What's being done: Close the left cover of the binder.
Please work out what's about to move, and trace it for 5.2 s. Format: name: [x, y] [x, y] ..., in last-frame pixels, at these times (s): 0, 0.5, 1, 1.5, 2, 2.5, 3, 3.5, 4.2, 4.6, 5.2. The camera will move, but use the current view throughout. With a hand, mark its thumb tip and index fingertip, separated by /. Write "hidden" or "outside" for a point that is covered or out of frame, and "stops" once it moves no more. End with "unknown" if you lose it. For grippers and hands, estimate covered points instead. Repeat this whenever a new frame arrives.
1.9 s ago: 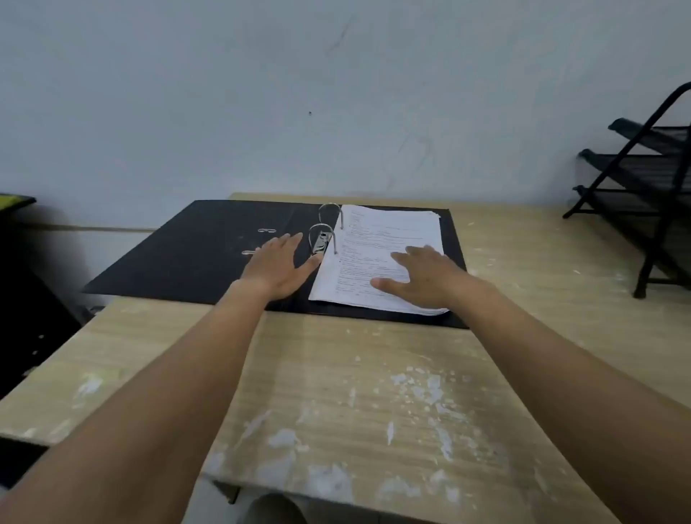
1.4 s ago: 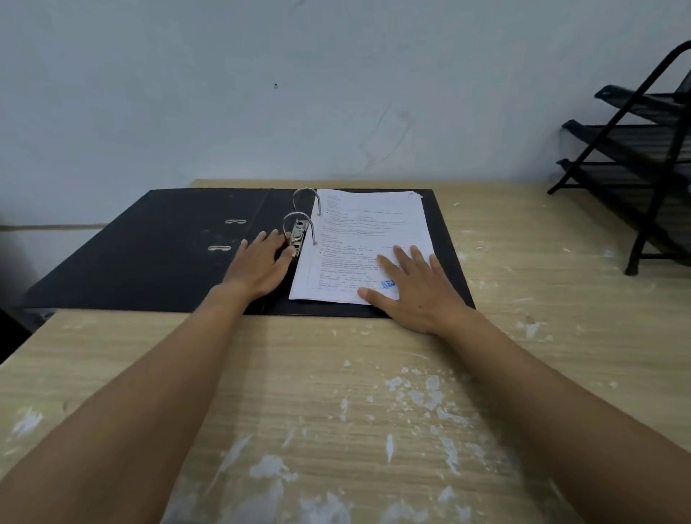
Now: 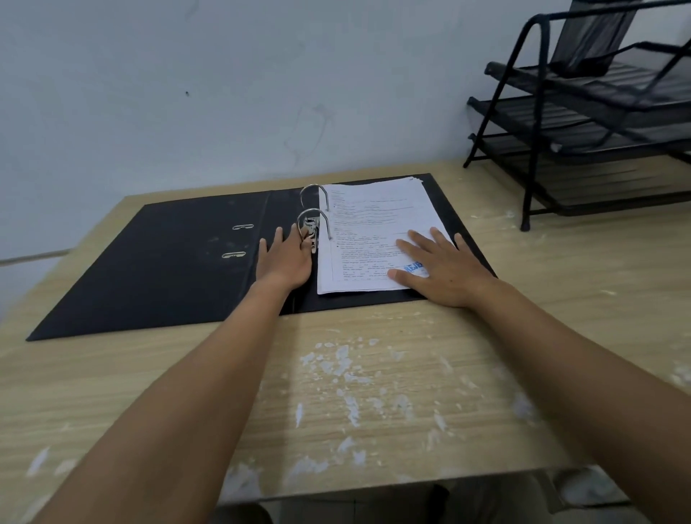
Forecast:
black ring binder with papers: [283, 246] [293, 247] [308, 242] [319, 239] [319, 244] [319, 244] [319, 244] [319, 244] [311, 240] [320, 238] [327, 227]
left hand: [303, 241]/[300, 226] [316, 245]/[308, 228] [332, 237]/[327, 223] [345, 242]/[333, 224] [328, 260]/[303, 239] [225, 283]/[192, 262] [154, 305]/[119, 291] [152, 291]/[108, 278] [85, 257]/outside [131, 257]/[124, 256] [135, 185]/[140, 172]
right hand: [392, 271]/[397, 237] [394, 268]/[408, 236] [414, 259]/[425, 227] [425, 254]/[435, 225] [405, 253]/[423, 225] [270, 277]/[287, 231] [228, 312]/[249, 267] [229, 311]/[250, 265] [248, 284]/[231, 252] [249, 279]/[232, 250] [265, 277]/[258, 232]

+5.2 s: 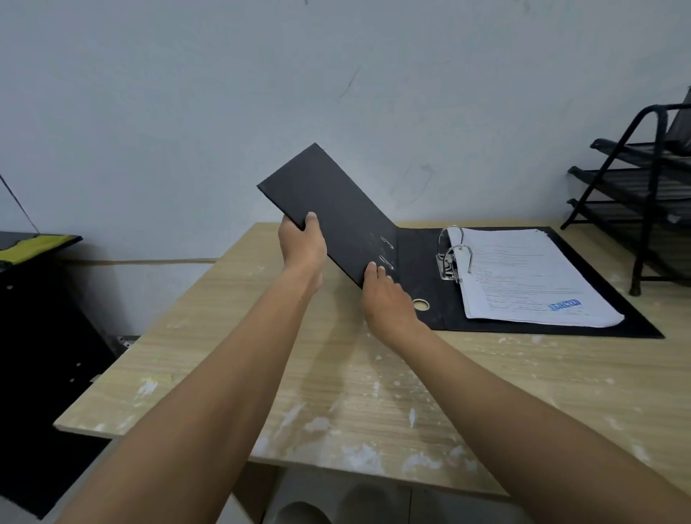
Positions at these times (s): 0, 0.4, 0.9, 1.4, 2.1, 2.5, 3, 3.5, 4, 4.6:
black ring binder with papers: [437, 265] [451, 260] [478, 259] [484, 257] [503, 243] [501, 244] [506, 249] [504, 260] [506, 271] [504, 279]
left hand: [310, 214]/[314, 206] [348, 192]/[360, 191] [418, 181]/[435, 184] [441, 204]/[453, 204] [484, 249]/[480, 212] [495, 252]/[493, 214] [468, 273]/[478, 234] [408, 284]/[440, 247] [413, 291]/[446, 256] [422, 288]/[455, 262]
right hand: [380, 299]/[377, 261] [397, 302]/[392, 267] [407, 287]/[405, 264] [394, 291]/[410, 270] [540, 286]/[546, 242] [566, 227]/[540, 181] [575, 235]/[551, 214] [573, 259]/[538, 222] [587, 302]/[549, 255] [586, 320]/[549, 276]

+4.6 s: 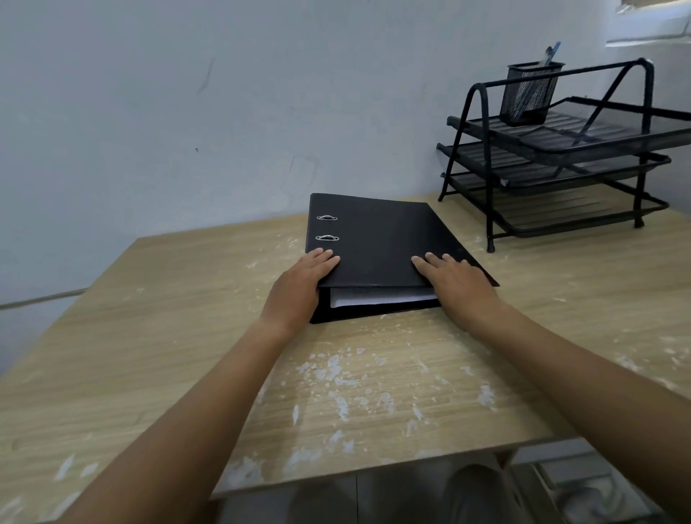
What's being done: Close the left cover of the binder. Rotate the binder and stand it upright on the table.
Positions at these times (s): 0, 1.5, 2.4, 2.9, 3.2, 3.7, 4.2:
black ring binder with papers: [387, 257] [381, 258] [361, 258] [359, 259] [354, 257] stops
left hand: [304, 281]/[333, 249] [340, 247]/[329, 239] [346, 259]/[312, 253] [351, 253]/[310, 253] [303, 260]/[306, 250] [298, 280]/[296, 232] [298, 281]/[305, 226]
right hand: [449, 282]/[416, 248] [377, 259]/[391, 241] [372, 245]/[372, 235] [367, 244]/[369, 235] [349, 251]/[368, 262] [327, 294]/[358, 258] [335, 303]/[355, 248]

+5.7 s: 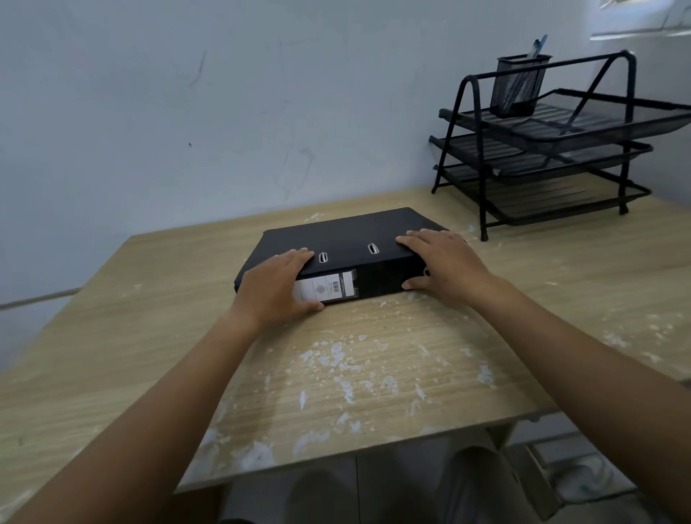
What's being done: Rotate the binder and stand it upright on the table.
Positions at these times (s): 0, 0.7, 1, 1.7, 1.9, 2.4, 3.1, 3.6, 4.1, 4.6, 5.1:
black ring binder with papers: [345, 256] [352, 255] [353, 254] [326, 222] [306, 205] [233, 193] [181, 205] [176, 207] [156, 200] [70, 207] [55, 204]
left hand: [326, 302]/[312, 245] [346, 299]/[337, 242] [346, 299]/[337, 241] [311, 282]/[285, 226] [305, 265]/[268, 216] [267, 256]/[211, 224] [244, 260]/[181, 244] [243, 266]/[186, 253] [225, 264]/[169, 244] [142, 264]/[90, 246] [122, 257]/[68, 235]
right hand: [400, 283]/[398, 233] [435, 253]/[436, 243] [438, 244]/[433, 240] [389, 154]/[402, 170] [350, 120]/[379, 128] [188, 85]/[206, 47] [96, 169]/[173, 93] [97, 178]/[169, 103] [73, 158]/[143, 70] outside/[41, 87] outside/[9, 106]

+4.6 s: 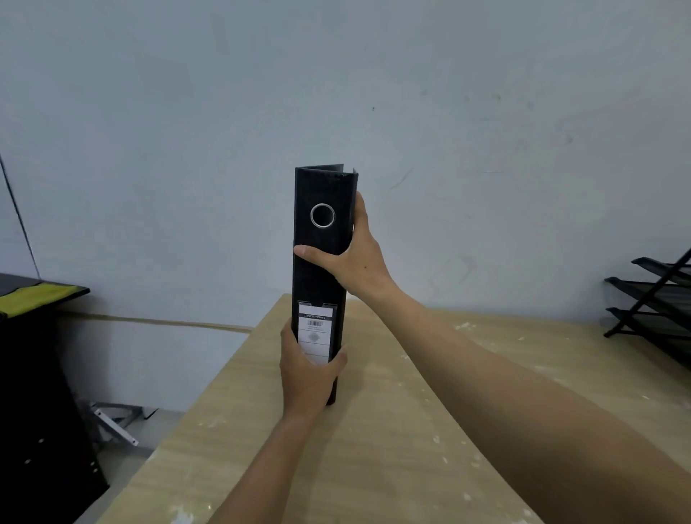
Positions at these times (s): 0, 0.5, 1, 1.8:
black ring binder with papers: [321, 285] [293, 273] [300, 266] [300, 266]
left hand: [347, 347]/[309, 317] [316, 328]/[283, 297] [323, 320]/[288, 289] [322, 319]/[286, 290]
right hand: [295, 249]/[344, 191] [269, 242]/[301, 196] [277, 240]/[307, 200] [282, 248]/[309, 221]

